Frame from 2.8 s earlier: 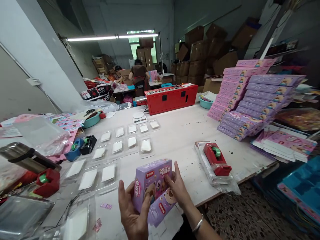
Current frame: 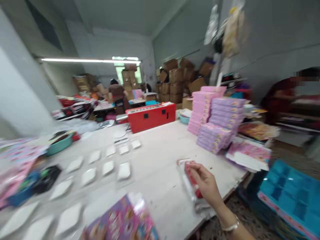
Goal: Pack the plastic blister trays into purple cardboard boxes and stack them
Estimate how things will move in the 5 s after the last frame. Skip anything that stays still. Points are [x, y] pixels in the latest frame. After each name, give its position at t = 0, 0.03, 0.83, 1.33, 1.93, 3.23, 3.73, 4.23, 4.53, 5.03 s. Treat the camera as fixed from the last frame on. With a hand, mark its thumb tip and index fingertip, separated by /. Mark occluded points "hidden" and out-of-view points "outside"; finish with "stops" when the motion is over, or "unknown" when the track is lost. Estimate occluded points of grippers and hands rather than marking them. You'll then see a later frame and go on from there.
purple cardboard box: [122, 221] [123, 228] outside [116, 238] [122, 228] hidden outside [109, 232] [118, 233] [122, 234]
clear blister tray with white contents: [124, 171] [124, 171] [124, 171] [124, 171] [124, 171] [124, 170] [152, 169] outside [149, 238] hidden
left hand: [114, 216]/[109, 215] [114, 216]/[109, 215] [96, 232]/[102, 204] outside/[92, 226] [120, 229]/[121, 234] unknown
right hand: [190, 170]/[188, 164] [179, 181]/[179, 171] [128, 224]/[136, 192] [123, 238]/[125, 215] [121, 231]/[128, 227] [115, 180]/[124, 170] [155, 180]/[151, 170] outside outside outside/[144, 237]

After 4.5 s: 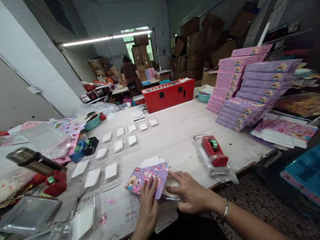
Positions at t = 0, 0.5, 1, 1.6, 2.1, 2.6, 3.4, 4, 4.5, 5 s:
purple cardboard box: [146, 182] [149, 183] [143, 177] [136, 183] [143, 177] [142, 179] [140, 179] [145, 180] [147, 178] [150, 177]
clear blister tray with white contents: [170, 187] hidden hidden [136, 183] [141, 179] [138, 176] hidden hidden hidden hidden
left hand: [152, 195]/[156, 181] [161, 198]/[162, 183] [146, 182]/[149, 173] [125, 180]/[132, 180] [135, 162]/[144, 167] [136, 161]/[145, 162] [131, 178]/[137, 177] [138, 201]/[145, 181] [141, 187]/[146, 179] [142, 185]/[146, 181]
right hand: [179, 206]/[165, 194] [171, 201]/[166, 185] [156, 183]/[153, 178] [166, 155]/[168, 146] [179, 158]/[174, 156] [153, 183]/[150, 166] [154, 181]/[147, 174] [154, 196]/[153, 182] [151, 181]/[149, 178] [149, 187]/[149, 181]

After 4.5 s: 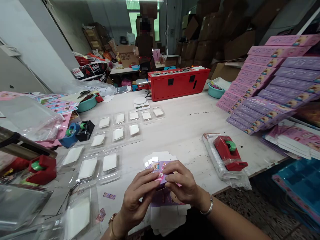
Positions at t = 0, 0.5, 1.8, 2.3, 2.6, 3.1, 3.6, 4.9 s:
purple cardboard box: [161, 181] [166, 179] hidden hidden hidden [179, 181] [174, 177] [179, 168]
right hand: [168, 187]/[165, 183] [161, 190]/[162, 185] [247, 156]/[236, 160] [249, 156]/[242, 149] [243, 163]/[244, 152] [200, 167]/[201, 143] [189, 178]/[186, 150] [184, 164]/[197, 135]

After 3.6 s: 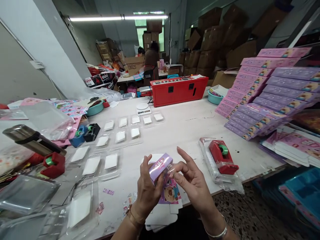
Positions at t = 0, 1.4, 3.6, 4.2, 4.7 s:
purple cardboard box: [160, 169] [168, 165] [270, 103] stops
purple cardboard box: [167, 193] [167, 193] hidden [159, 172] [159, 178]
left hand: [160, 172]/[146, 157] [149, 180]/[127, 165] unknown
right hand: [174, 172]/[176, 149] [175, 163]/[186, 136] [262, 122]/[261, 123] [163, 182]/[166, 159] [164, 171]/[164, 163]

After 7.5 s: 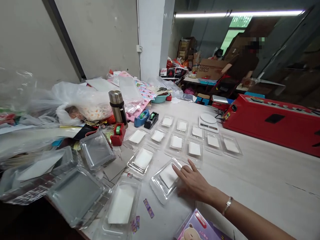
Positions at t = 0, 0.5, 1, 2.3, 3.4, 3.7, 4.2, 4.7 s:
clear blister tray with white contents: [168, 178] [170, 181] [219, 183] hidden outside hidden hidden hidden
right hand: [177, 189]/[169, 167] [179, 194]/[164, 177] [223, 203]/[212, 179] outside outside outside outside outside

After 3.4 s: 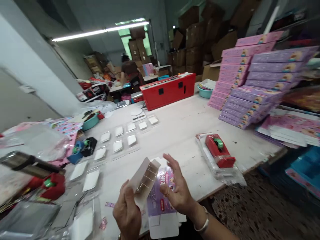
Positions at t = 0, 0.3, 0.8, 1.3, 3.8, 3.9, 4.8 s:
purple cardboard box: [145, 183] [152, 179] [153, 181] [153, 179] hidden hidden [158, 178]
left hand: [132, 185]/[137, 179] [134, 171]/[147, 165] [139, 184]/[150, 183] [150, 180]/[152, 171] unknown
right hand: [159, 182]/[162, 156] [164, 174]/[159, 163] [167, 193]/[160, 176] [161, 175]/[158, 174] [234, 164]/[240, 150] [236, 165]/[243, 149] [173, 167]/[184, 152]

